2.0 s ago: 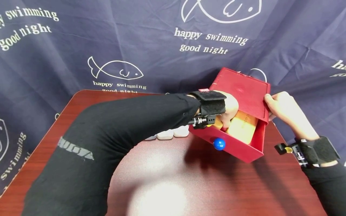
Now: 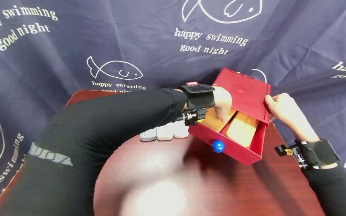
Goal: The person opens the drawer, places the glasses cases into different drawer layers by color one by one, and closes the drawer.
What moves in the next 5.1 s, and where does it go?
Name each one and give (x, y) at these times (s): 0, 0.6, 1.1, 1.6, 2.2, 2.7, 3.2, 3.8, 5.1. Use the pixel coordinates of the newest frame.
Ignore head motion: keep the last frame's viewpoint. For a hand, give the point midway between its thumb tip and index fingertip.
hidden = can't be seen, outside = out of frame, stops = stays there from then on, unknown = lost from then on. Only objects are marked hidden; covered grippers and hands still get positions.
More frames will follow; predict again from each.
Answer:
red drawer with blue knob: (225, 139) (225, 139) (228, 140) (226, 139) (230, 139) (233, 135) (235, 137) (232, 139) (230, 144)

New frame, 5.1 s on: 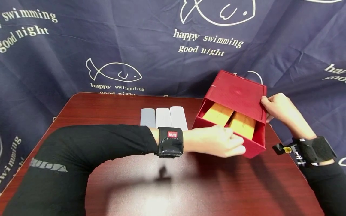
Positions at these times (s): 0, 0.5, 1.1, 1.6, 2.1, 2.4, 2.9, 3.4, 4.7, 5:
red drawer with blue knob: (234, 134) (241, 129) (243, 125) (242, 124) (242, 126) (228, 117) stops
left hand: (233, 142) (231, 128) (232, 123) (230, 123) (230, 123) (229, 124) (228, 125) (216, 135) (222, 133) (222, 132)

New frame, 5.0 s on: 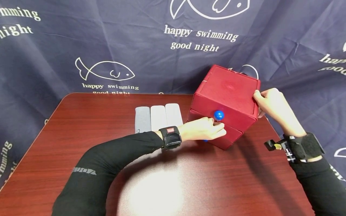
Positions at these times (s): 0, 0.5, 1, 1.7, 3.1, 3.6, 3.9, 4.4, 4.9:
red drawer with blue knob: (223, 139) (223, 140) (219, 131) (210, 137) (208, 142) stops
left hand: (217, 128) (217, 130) (215, 141) (212, 158) (203, 170) (201, 172) (201, 159) (183, 119) (180, 119)

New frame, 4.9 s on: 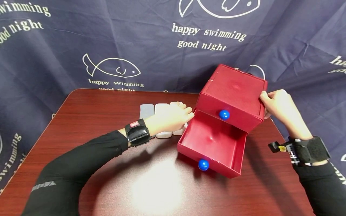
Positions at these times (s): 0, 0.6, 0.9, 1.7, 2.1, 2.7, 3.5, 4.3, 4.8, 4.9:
white glasses case: (177, 112) (177, 112) (178, 115) (177, 116) (176, 116) (176, 117) hidden hidden (172, 119) (173, 118)
white glasses case: (162, 110) (162, 110) (162, 110) (161, 117) (160, 118) (159, 117) hidden (157, 113) stops
left hand: (185, 118) (182, 126) (181, 129) (182, 128) (185, 129) (174, 130) unknown

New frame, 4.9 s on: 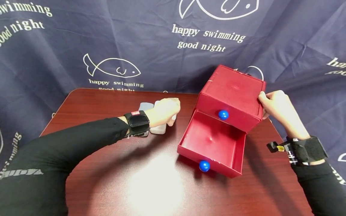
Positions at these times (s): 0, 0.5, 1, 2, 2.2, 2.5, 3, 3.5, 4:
white glasses case: (173, 117) (174, 104) (176, 99) (203, 125) (202, 128) (201, 129) (205, 135) (213, 132) (218, 134)
left hand: (169, 116) (169, 105) (173, 103) (198, 131) (197, 133) (193, 135) (200, 148) (212, 145) (214, 148)

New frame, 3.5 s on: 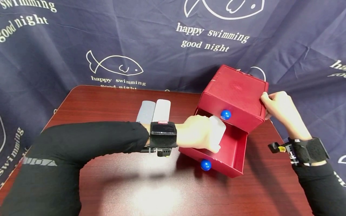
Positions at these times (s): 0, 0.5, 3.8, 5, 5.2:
white glasses case: (216, 131) (221, 133) (221, 139) stops
left hand: (215, 145) (216, 147) (211, 135) (166, 113) (164, 116)

